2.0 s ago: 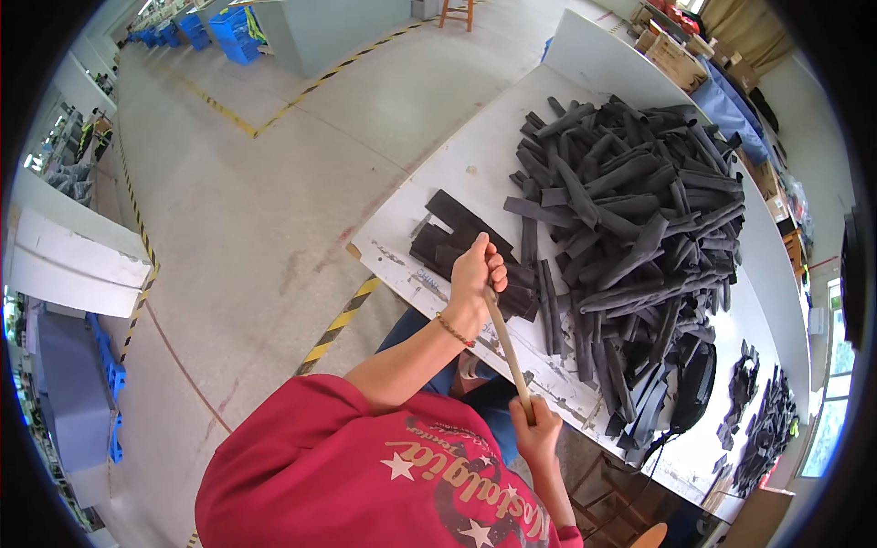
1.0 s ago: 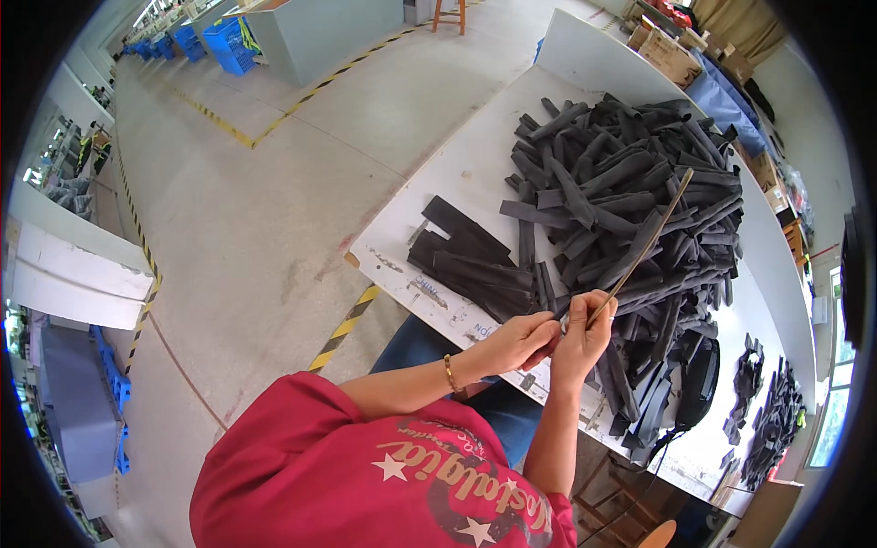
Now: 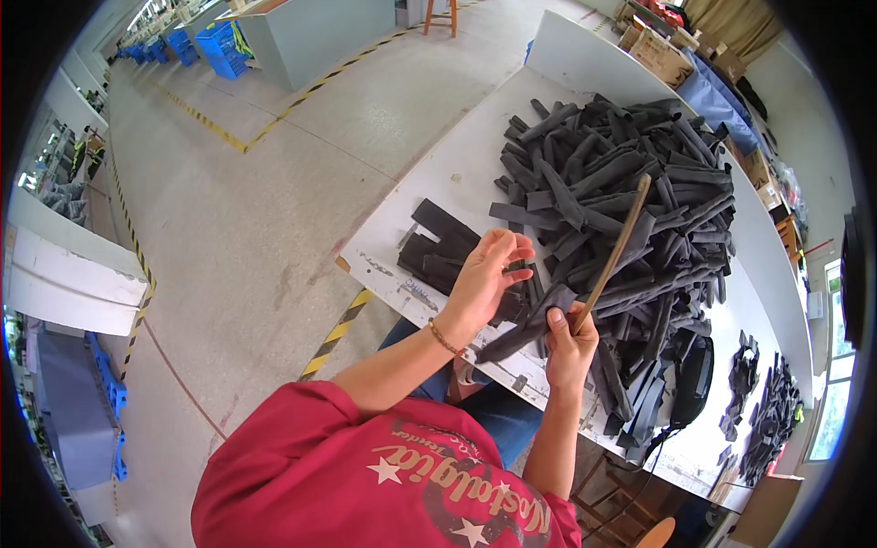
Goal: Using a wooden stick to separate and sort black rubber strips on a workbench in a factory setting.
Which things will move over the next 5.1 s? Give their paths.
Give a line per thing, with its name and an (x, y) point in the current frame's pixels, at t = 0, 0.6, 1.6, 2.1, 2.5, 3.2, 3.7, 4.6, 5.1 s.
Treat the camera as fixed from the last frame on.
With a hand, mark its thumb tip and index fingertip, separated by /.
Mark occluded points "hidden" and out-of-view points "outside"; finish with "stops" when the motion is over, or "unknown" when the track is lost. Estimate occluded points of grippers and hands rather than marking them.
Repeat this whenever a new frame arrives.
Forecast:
wooden stick: (614, 253) (685, 219) (550, 314) (544, 311) (547, 299) (528, 282) (493, 306) (496, 348) (555, 245)
black strip: (526, 329) (595, 261) stops
black strip: (448, 227) (448, 227) (449, 238) (459, 237) (483, 240) (514, 275) (481, 275) (470, 272) (526, 293)
left hand: (519, 246)/(526, 251) (502, 378)/(494, 393) (484, 249)/(487, 246) (489, 241)/(486, 235) (502, 240)/(502, 236) (508, 247)/(500, 221) (492, 261)/(505, 267) (446, 220)/(461, 229) (521, 272)/(527, 272)
right hand: (553, 308)/(558, 308) (633, 245)/(631, 247) (564, 365)/(569, 357) (566, 361)/(573, 350) (575, 351)/(582, 340) (520, 336)/(525, 323) (490, 353)/(493, 337) (502, 398)/(511, 411) (538, 311)/(538, 314)

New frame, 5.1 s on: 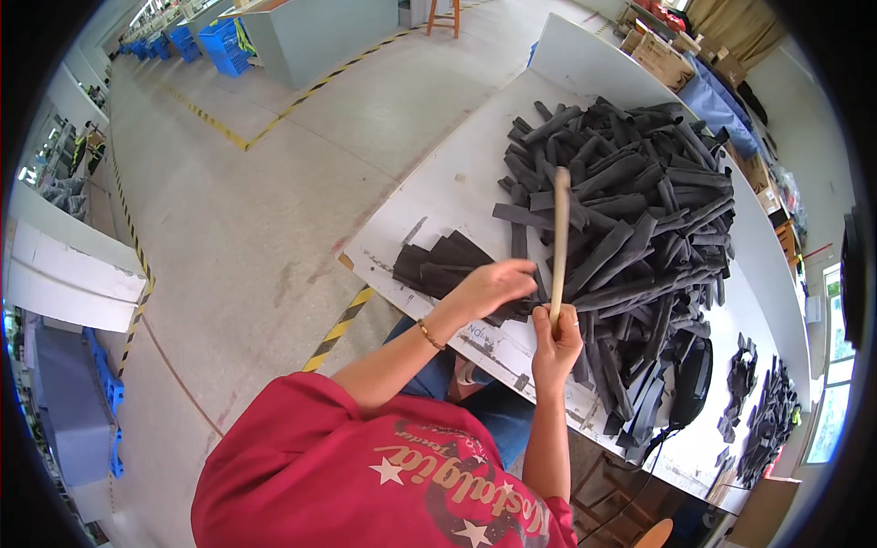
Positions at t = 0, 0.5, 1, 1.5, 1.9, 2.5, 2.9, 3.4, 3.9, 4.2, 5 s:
wooden stick: (560, 247) (678, 241) (617, 225) (614, 252) (609, 249) (596, 255) (570, 331) (552, 342) (546, 345) (544, 357) (493, 334)
black strip: (534, 292) (571, 324) (540, 310) (523, 330) (537, 307) (554, 192) (534, 198) stops
black strip: hidden hidden hidden hidden hidden (477, 289) (470, 290) (469, 288) (474, 288) (501, 318) (491, 316)
left hand: (527, 272)/(532, 273) (532, 375)/(518, 394) (558, 290)/(555, 288) (549, 283)/(549, 289) (535, 304)/(537, 306) (519, 288)/(516, 284) (506, 304)/(504, 302) (502, 306)/(502, 302) (495, 302)/(493, 295) (524, 341)/(525, 336) (494, 279)/(503, 278)
right hand: (543, 311)/(543, 314) (626, 273)/(615, 279) (583, 288)/(572, 290) (561, 303)/(557, 308) (563, 294)/(559, 297) (597, 309)/(587, 305) (583, 381)/(578, 378) (569, 389)/(567, 385) (585, 388)/(587, 381) (551, 370)/(553, 362) (489, 373)/(491, 366)

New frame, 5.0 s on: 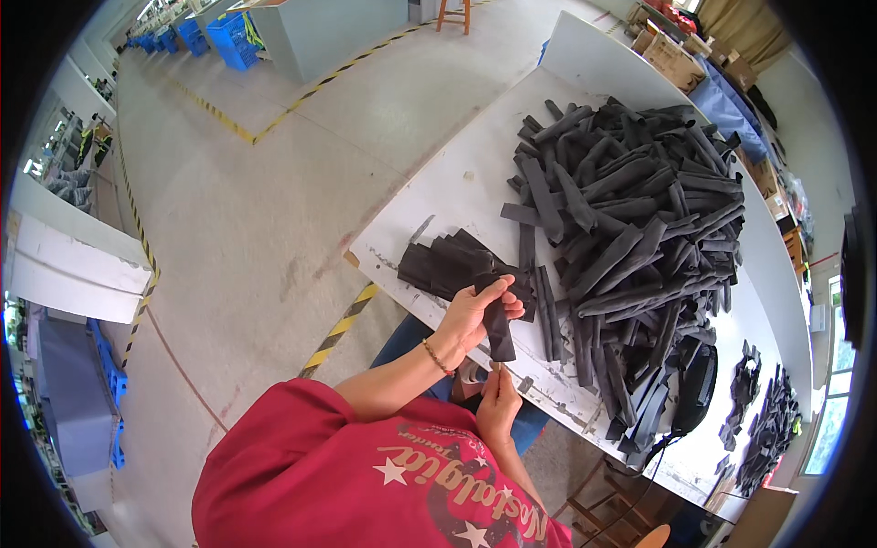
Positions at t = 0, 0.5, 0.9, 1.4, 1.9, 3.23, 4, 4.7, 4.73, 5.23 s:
wooden stick: (497, 336) (509, 351) (494, 360) (501, 353) (541, 260) (634, 208) (579, 252) (575, 225) (584, 217) (572, 304)
black strip: (496, 318) (512, 321) (492, 316) (475, 282) (485, 282) (557, 299) (528, 333) (546, 317) (558, 301) (584, 246)
left hand: (500, 280)/(509, 279) (518, 288)/(530, 285) (495, 269)/(507, 272) (455, 224)/(473, 235) (470, 251)/(484, 266) (545, 288)/(547, 279) (545, 302)/(546, 303) (469, 220)/(481, 240) (483, 235)/(489, 252) (507, 290)/(511, 282)
right hand: (492, 375)/(495, 368) (504, 394)/(496, 391) (491, 407)/(487, 404) (508, 408)/(515, 409) (517, 322)/(520, 323) (598, 279)/(583, 286) (539, 321)/(553, 296) (564, 301)/(572, 287) (577, 291)/(587, 277) (590, 357)/(592, 347)

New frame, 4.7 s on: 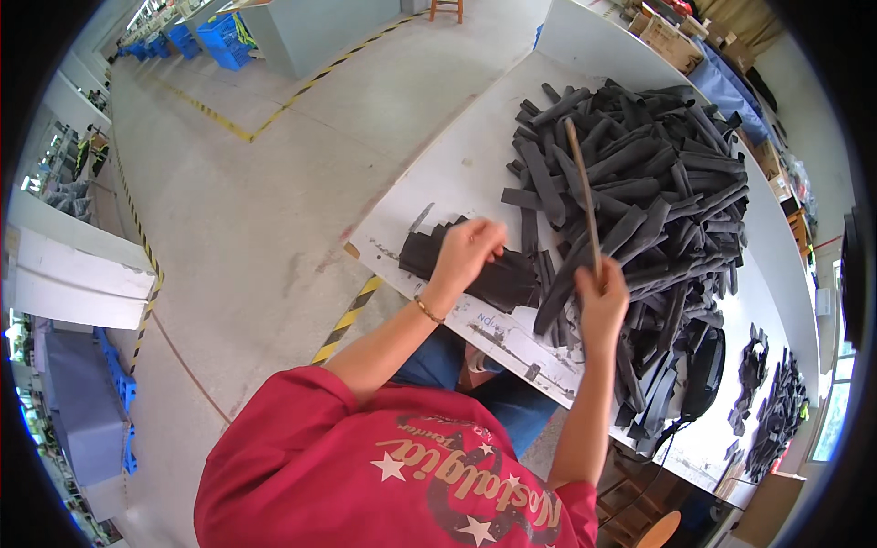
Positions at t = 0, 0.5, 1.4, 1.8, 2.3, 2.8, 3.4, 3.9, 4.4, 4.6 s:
wooden stick: (586, 199) (578, 289) (553, 316) (540, 320) (512, 287) (498, 351) (544, 369) (590, 328) (546, 273) (617, 270)
black strip: (563, 285) (588, 229) stops
black strip: hidden (477, 269) (476, 275) (523, 306) (503, 291) (489, 298) (448, 240) (542, 361) (533, 348) (550, 350)
left hand: (484, 220)/(491, 237) (511, 275)/(515, 267) (504, 269)/(501, 263) (532, 293)/(538, 278) (510, 278)/(518, 279) (490, 235)/(498, 247) (440, 200)/(445, 213) (541, 350)/(546, 331) (540, 347)/(550, 305) (561, 345)/(557, 353)
right hand: (582, 274)/(592, 260) (598, 342)/(600, 331) (586, 364)/(589, 353) (538, 340)/(530, 330) (508, 348)/(502, 344) (502, 393)/(495, 398) (561, 428)/(557, 429) (567, 376)/(572, 376) (545, 342)/(546, 335) (576, 329)/(574, 332)

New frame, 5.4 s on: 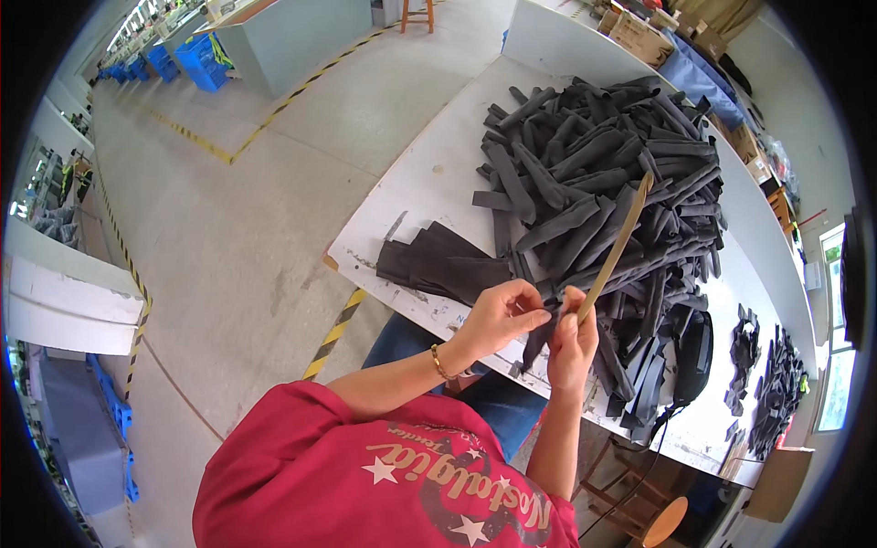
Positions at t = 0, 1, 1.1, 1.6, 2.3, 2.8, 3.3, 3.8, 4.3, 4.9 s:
wooden stick: (617, 247) (587, 254) (600, 250) (714, 278) (689, 277) (694, 257) (574, 304) (532, 333) (483, 296) (486, 344)
black strip: (540, 333) (524, 330) (531, 318) (635, 297) (608, 294) (629, 309) hidden hidden hidden hidden
black strip: hidden hidden hidden hidden hidden (460, 272) (462, 277) (463, 283) (478, 296) (476, 310)
left hand: (547, 317)/(542, 313) (516, 279)/(521, 292) (530, 333)/(528, 345) (506, 374)/(498, 390) (542, 333)/(547, 340) (519, 323)/(523, 319) (486, 288)/(487, 284) (496, 288)/(495, 287) (480, 271)/(490, 272) (484, 272)/(491, 280)
right hand: (568, 307)/(562, 303) (551, 313)/(545, 318) (560, 306)/(555, 312) (668, 293)/(659, 299) (644, 286)/(636, 293) (660, 285)/(658, 292) (597, 357)/(599, 349) (564, 369)/(563, 361) (503, 348)/(502, 332) (490, 385)/(485, 386)

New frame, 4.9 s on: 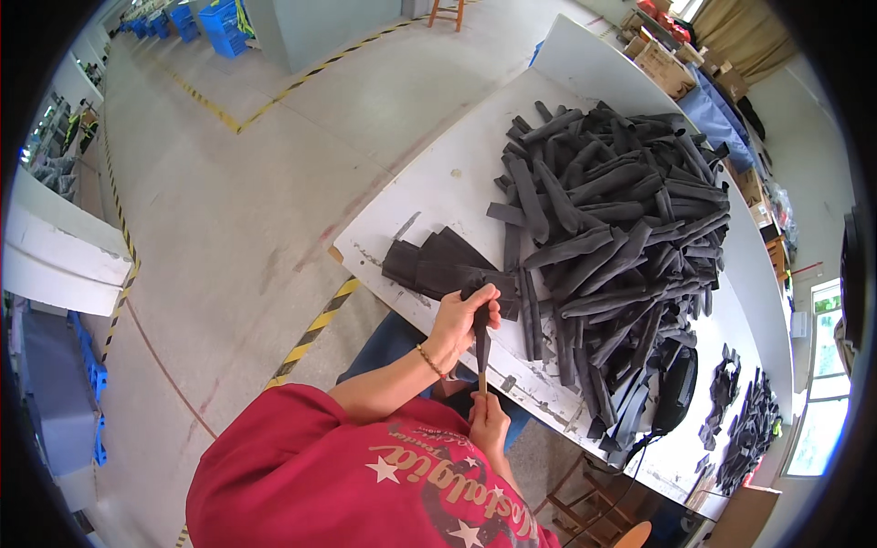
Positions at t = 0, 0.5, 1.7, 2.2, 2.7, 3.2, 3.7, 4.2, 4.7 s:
wooden stick: (481, 353) (495, 348) (511, 289) (477, 337) (498, 349) (490, 352) (471, 347) (497, 360) (490, 361)
black strip: (481, 322) (495, 300) (516, 292) (480, 285) (500, 316) (497, 307) (472, 281) (509, 313) (492, 293)
left hand: (492, 284)/(496, 293) (482, 232)/(501, 250) (513, 279)/(528, 298) (487, 248)/(492, 268) (484, 279)/(478, 268) (494, 270)/(493, 266) (465, 240)/(477, 266) (495, 272)/(520, 299) (481, 249)/(501, 269)
right hand: (480, 395)/(475, 395) (493, 395)/(485, 395) (502, 351)/(493, 354) (477, 388)/(471, 394) (496, 393)/(488, 400) (489, 400)/(484, 405) (477, 401)/(471, 403) (492, 408)/(483, 414) (491, 417)/(478, 427)

